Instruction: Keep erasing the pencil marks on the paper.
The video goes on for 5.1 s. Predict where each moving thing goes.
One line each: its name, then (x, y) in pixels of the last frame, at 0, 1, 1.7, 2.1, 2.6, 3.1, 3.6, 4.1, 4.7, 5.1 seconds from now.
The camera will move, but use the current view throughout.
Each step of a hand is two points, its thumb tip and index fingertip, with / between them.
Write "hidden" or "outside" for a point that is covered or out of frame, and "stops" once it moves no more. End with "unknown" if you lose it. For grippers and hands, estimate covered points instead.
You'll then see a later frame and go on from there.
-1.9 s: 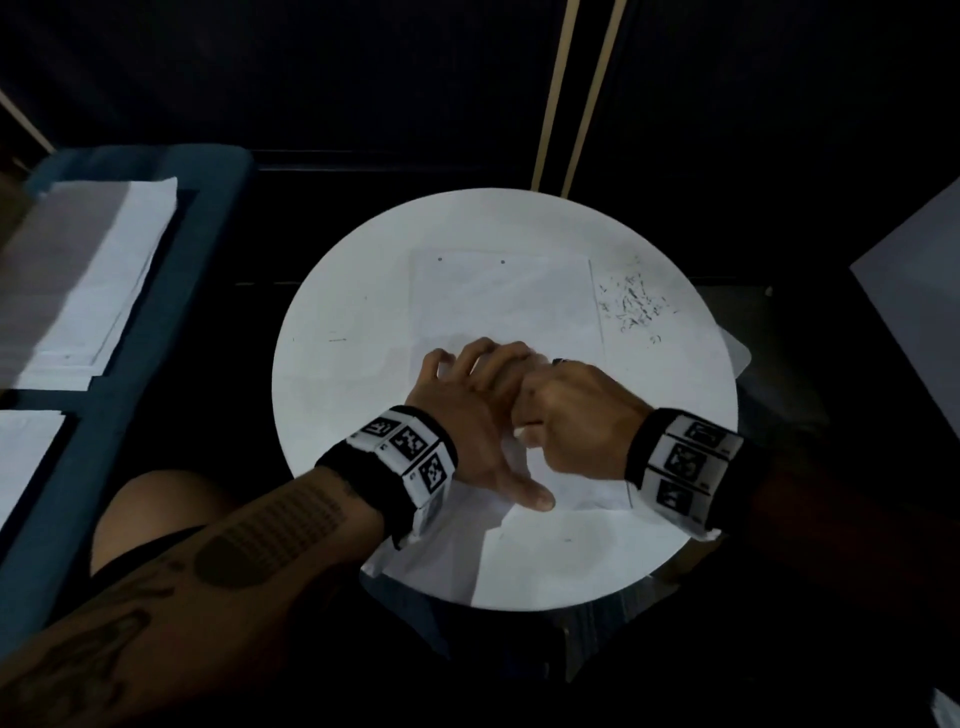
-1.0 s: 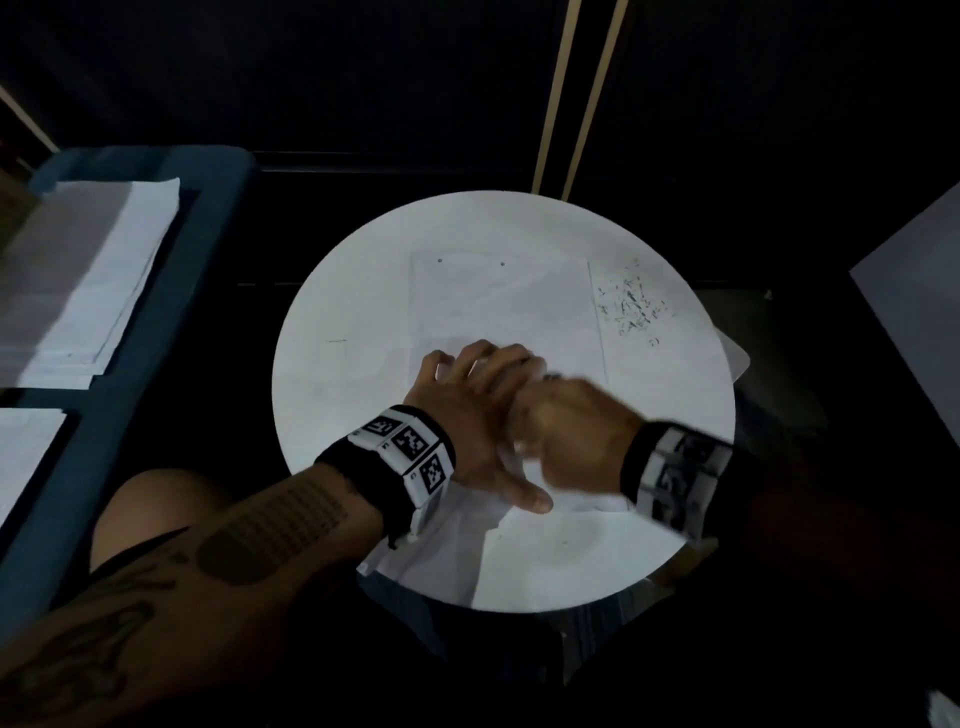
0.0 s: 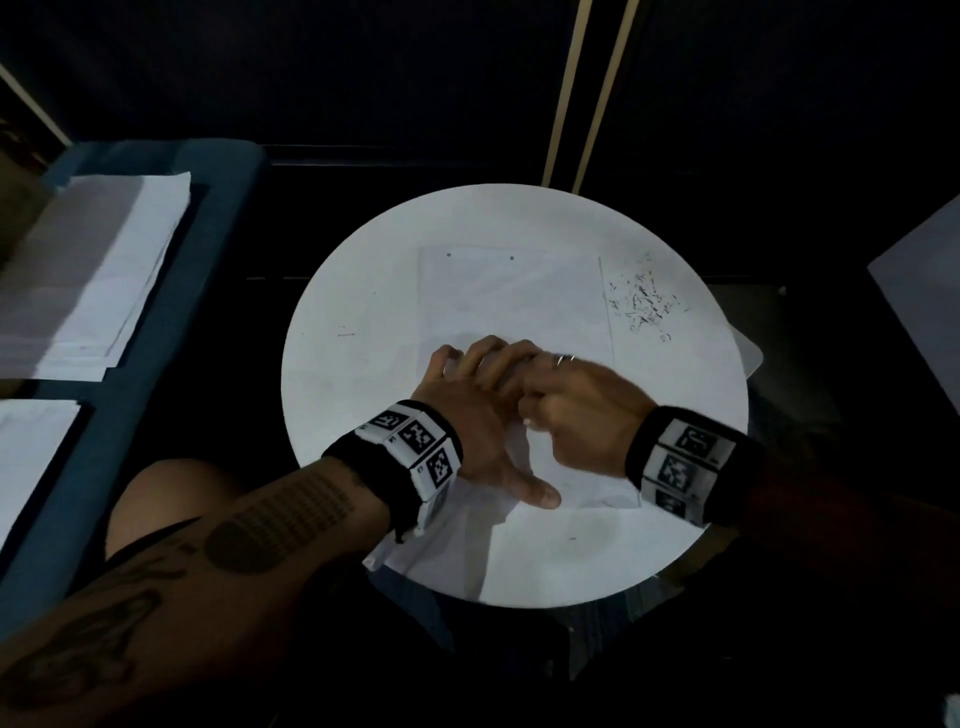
small white eraser: (526, 422) hidden hidden hidden (573, 448) (598, 416) (599, 420) (599, 425) (598, 426) (612, 438)
left hand: (557, 502)/(548, 372) (559, 499)/(546, 352) (557, 497)/(553, 354) (560, 501)/(570, 367) (561, 500)/(569, 364) (562, 502)/(570, 364) (562, 501)/(566, 357) (560, 500)/(561, 352) stops
right hand: (572, 435)/(546, 434) (589, 459)/(564, 460) (590, 468)/(571, 468) (617, 444)/(592, 450) (610, 467)/(592, 468) (630, 432)/(611, 428) (600, 410)/(605, 430) (607, 427)/(619, 441) (606, 425)/(606, 435) (617, 442)/(620, 452)

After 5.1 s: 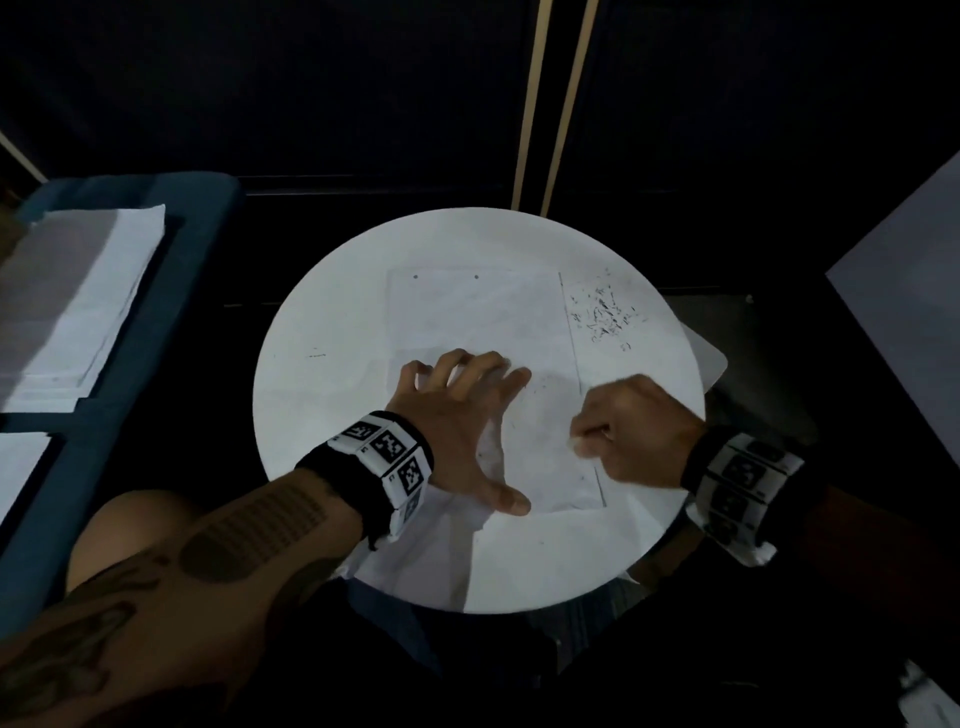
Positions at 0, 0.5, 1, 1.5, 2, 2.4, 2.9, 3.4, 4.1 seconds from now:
white hole-punched paper sheet: (483, 381) (483, 381) (486, 382) (517, 375) (517, 375) (517, 375) (517, 375) (473, 381) (533, 270)
small white eraser: (576, 444) (587, 399) (589, 397) (624, 353) (647, 365) (647, 363) (627, 370) (615, 379) (618, 381)
left hand: (525, 504)/(524, 363) (529, 504)/(526, 363) (511, 491)/(517, 414) (639, 385)/(617, 362) (660, 366)/(640, 352) (636, 295)/(618, 341) (467, 300)/(400, 286) (420, 339)/(349, 323) (459, 197)/(420, 175)
right hand: (581, 448)/(584, 458) (599, 397)/(597, 409) (587, 404)/(589, 401) (632, 357)/(611, 361) (653, 361)/(626, 350) (646, 374)/(641, 368) (623, 381)/(617, 376) (608, 387)/(605, 392) (616, 386)/(607, 380)

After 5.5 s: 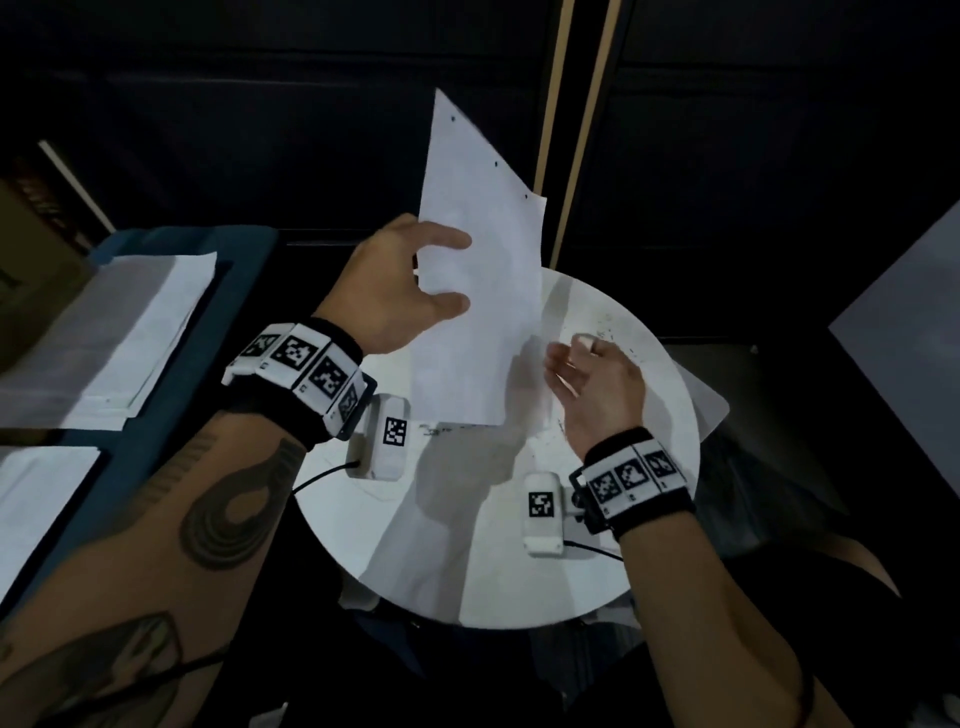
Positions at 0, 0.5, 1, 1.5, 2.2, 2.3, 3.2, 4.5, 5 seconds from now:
white hole-punched paper sheet: (480, 285) (383, 299) (351, 347) (377, 360) (368, 342) (368, 344) (343, 350) (199, 292) (124, 309)
small white eraser: (583, 342) (513, 455) (540, 426) (603, 365) (539, 476) (497, 525) (583, 376) (496, 376) (470, 344)
left hand: (466, 298)/(467, 240) (359, 306)/(345, 285) (316, 353)/(310, 340) (338, 365)/(335, 353) (334, 365)/(328, 354) (333, 365)/(330, 354) (324, 368)/(324, 355) (226, 318)/(227, 319) unknown
right hand: (566, 357)/(565, 349) (507, 480)/(509, 467) (539, 449)/(537, 437) (595, 384)/(594, 374) (530, 502)/(532, 492) (493, 545)/(494, 539) (569, 396)/(567, 378) (482, 389)/(480, 375) (458, 353)/(452, 346)

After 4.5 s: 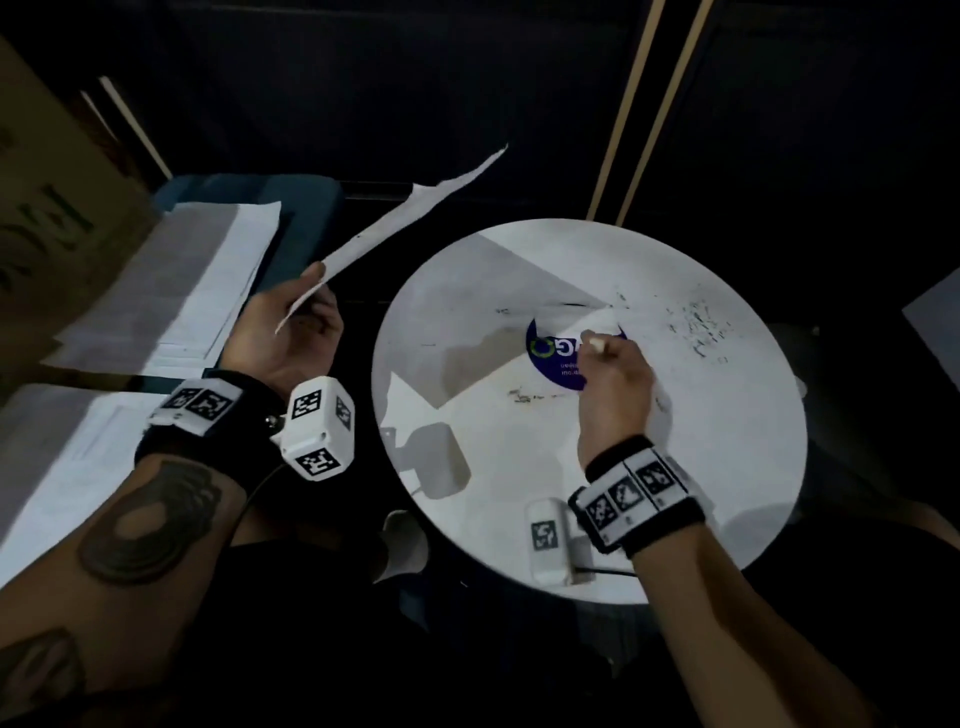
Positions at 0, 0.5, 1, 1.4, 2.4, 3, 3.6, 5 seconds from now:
white hole-punched paper sheet: (387, 228) (324, 247) (260, 267) (239, 262) (278, 288) (299, 289) (365, 304) (476, 363)
small white eraser: (597, 344) (569, 308) (584, 311) (427, 298) (509, 295) (540, 303) (672, 310) (717, 319)
right hand: (580, 357)/(580, 341) (553, 318)/(551, 310) (577, 317)/(570, 309) (418, 311)/(404, 300) (495, 308)/(486, 298) (523, 313)/(523, 307) (654, 324)/(645, 310) (708, 336)/(707, 326)

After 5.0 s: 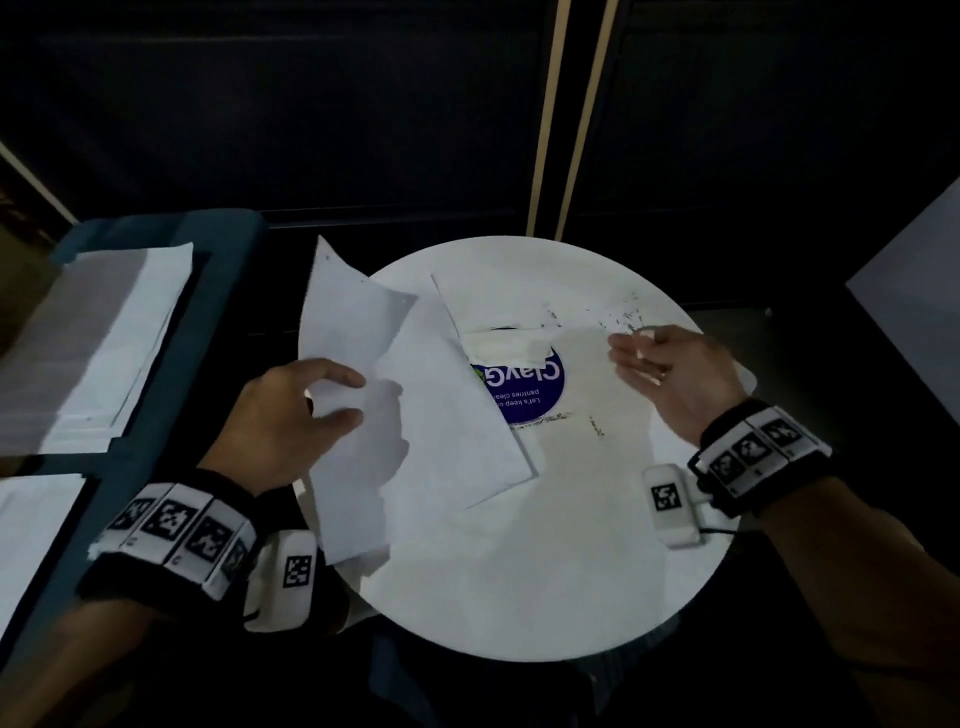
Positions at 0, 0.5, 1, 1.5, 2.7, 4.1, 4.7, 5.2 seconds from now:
white hole-punched paper sheet: (398, 408) (403, 363) (466, 382) (398, 423) (481, 404) (481, 404) (480, 405) (473, 402)
small white eraser: (645, 335) (652, 356) (646, 360) (627, 304) (575, 403) (511, 375) (528, 381) (525, 397)
left hand: (356, 412)/(360, 386) (384, 357)/(383, 325) (426, 387)/(425, 358) (345, 422)/(343, 392) (533, 453)/(471, 357) (481, 465)/(479, 345) (469, 464)/(481, 345) (490, 478)/(493, 363)
right hand: (638, 352)/(635, 343) (649, 367)/(647, 366) (645, 371)/(643, 370) (613, 318)/(613, 307) (573, 410)/(577, 404) (517, 376)/(517, 387) (531, 381)/(539, 394) (525, 398)/(538, 416)

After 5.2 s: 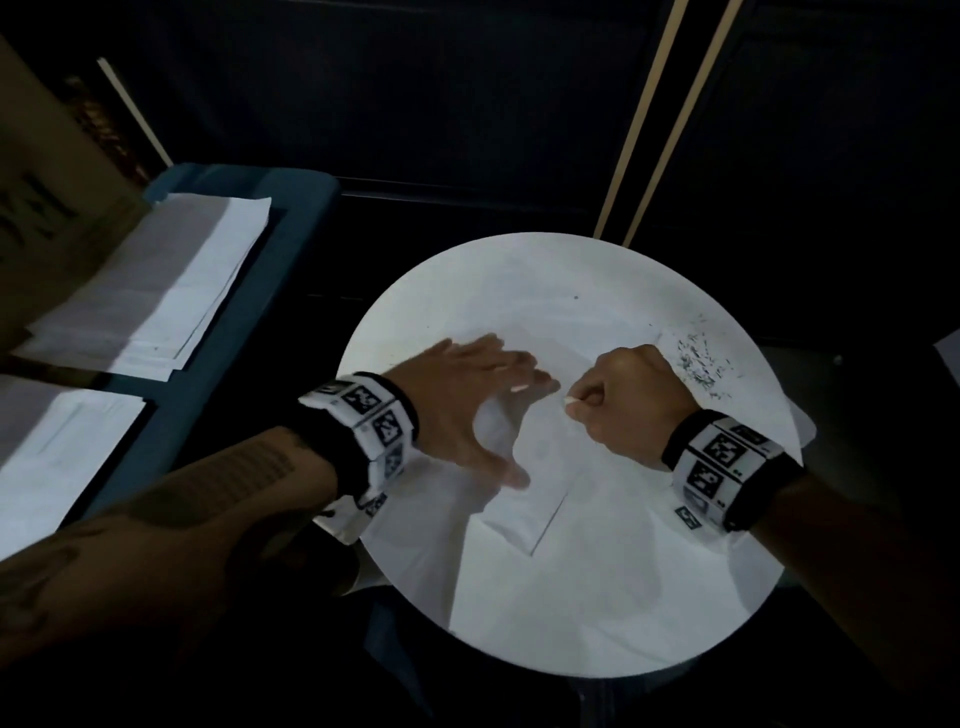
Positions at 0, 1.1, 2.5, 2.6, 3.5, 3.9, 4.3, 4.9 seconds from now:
white hole-punched paper sheet: (518, 398) (521, 398) (521, 398) (521, 398) (521, 398) (521, 398) (513, 412) (503, 421)
small white eraser: (571, 402) (546, 434) (585, 419) (551, 472) (549, 490) (603, 407) (630, 359) (588, 417)
left hand: (524, 477)/(545, 362) (509, 518)/(552, 383) (555, 509)/(585, 382) (552, 511)/(581, 385) (552, 513)/(583, 384) (553, 511)/(584, 381) (536, 523)/(580, 392) (522, 541)/(575, 435)
right hand: (571, 404)/(582, 424) (567, 432)/(553, 447) (600, 416)/(593, 431) (591, 477)/(575, 496) (598, 511)/(577, 519) (618, 413)/(604, 424) (633, 359)/(635, 372) (589, 420)/(592, 433)

